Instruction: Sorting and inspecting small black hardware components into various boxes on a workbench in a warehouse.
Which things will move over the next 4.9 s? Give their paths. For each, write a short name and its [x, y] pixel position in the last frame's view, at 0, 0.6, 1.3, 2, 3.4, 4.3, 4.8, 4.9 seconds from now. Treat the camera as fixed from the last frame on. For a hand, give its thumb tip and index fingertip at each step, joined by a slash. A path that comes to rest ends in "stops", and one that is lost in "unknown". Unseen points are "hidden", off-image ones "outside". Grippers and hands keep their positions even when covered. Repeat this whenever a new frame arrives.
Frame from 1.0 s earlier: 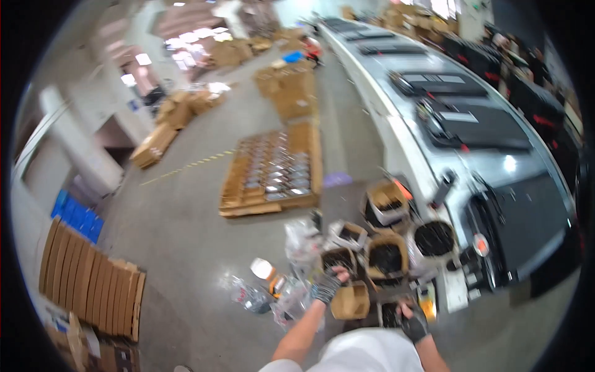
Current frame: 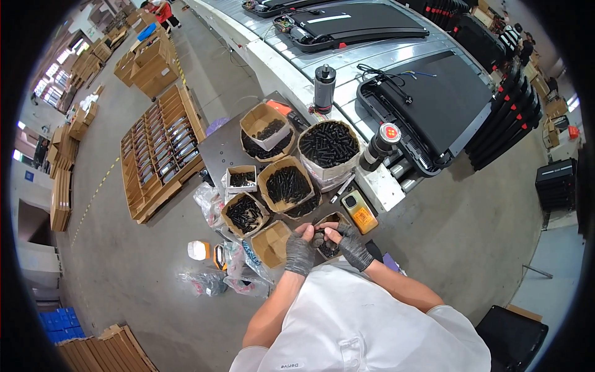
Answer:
small black screws: [311, 230] [317, 237] [322, 238] [328, 232] [328, 232] [321, 235] [314, 232] [312, 233]
left hand: [310, 227]/[311, 224] [313, 232]/[316, 233] [319, 236]/[321, 235] [321, 235]/[324, 234] [324, 234]/[326, 233] [319, 237]/[319, 236] [311, 230]/[315, 228] [306, 232]/[310, 229]
right hand: [329, 230]/[323, 227] [344, 230]/[331, 226] [341, 231]/[332, 228] [339, 230]/[333, 230] [334, 234]/[334, 228] [328, 238]/[326, 231] [354, 223]/[343, 222] [350, 226]/[338, 225]

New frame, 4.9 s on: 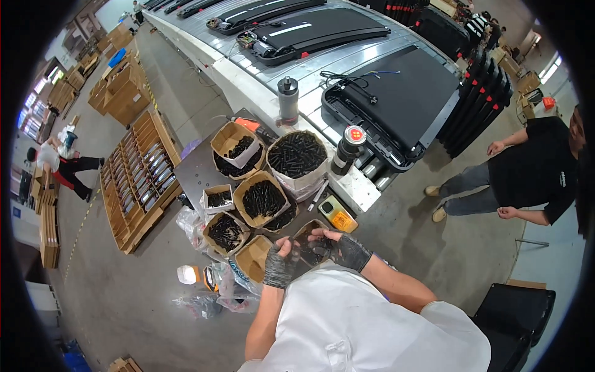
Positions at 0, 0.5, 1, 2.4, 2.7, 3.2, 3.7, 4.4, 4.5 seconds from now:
small black screws: [292, 244] [294, 242] [299, 242] [304, 235] [304, 237] [305, 243] [301, 246] [293, 245] [291, 243]
left hand: [286, 243]/[289, 240] [289, 241]/[291, 237] [292, 240]/[294, 236] [300, 239]/[300, 234] [302, 241]/[298, 231] [306, 246]/[306, 236] [299, 249]/[302, 243] [290, 247]/[288, 240] [290, 246]/[288, 239]
right hand: [328, 232]/[316, 233] [324, 246]/[311, 240] [319, 241]/[315, 244] [309, 235]/[309, 231] [306, 234]/[306, 232] [306, 242]/[306, 239] [306, 243]/[301, 239] [294, 237]/[293, 254] [293, 235]/[295, 253]

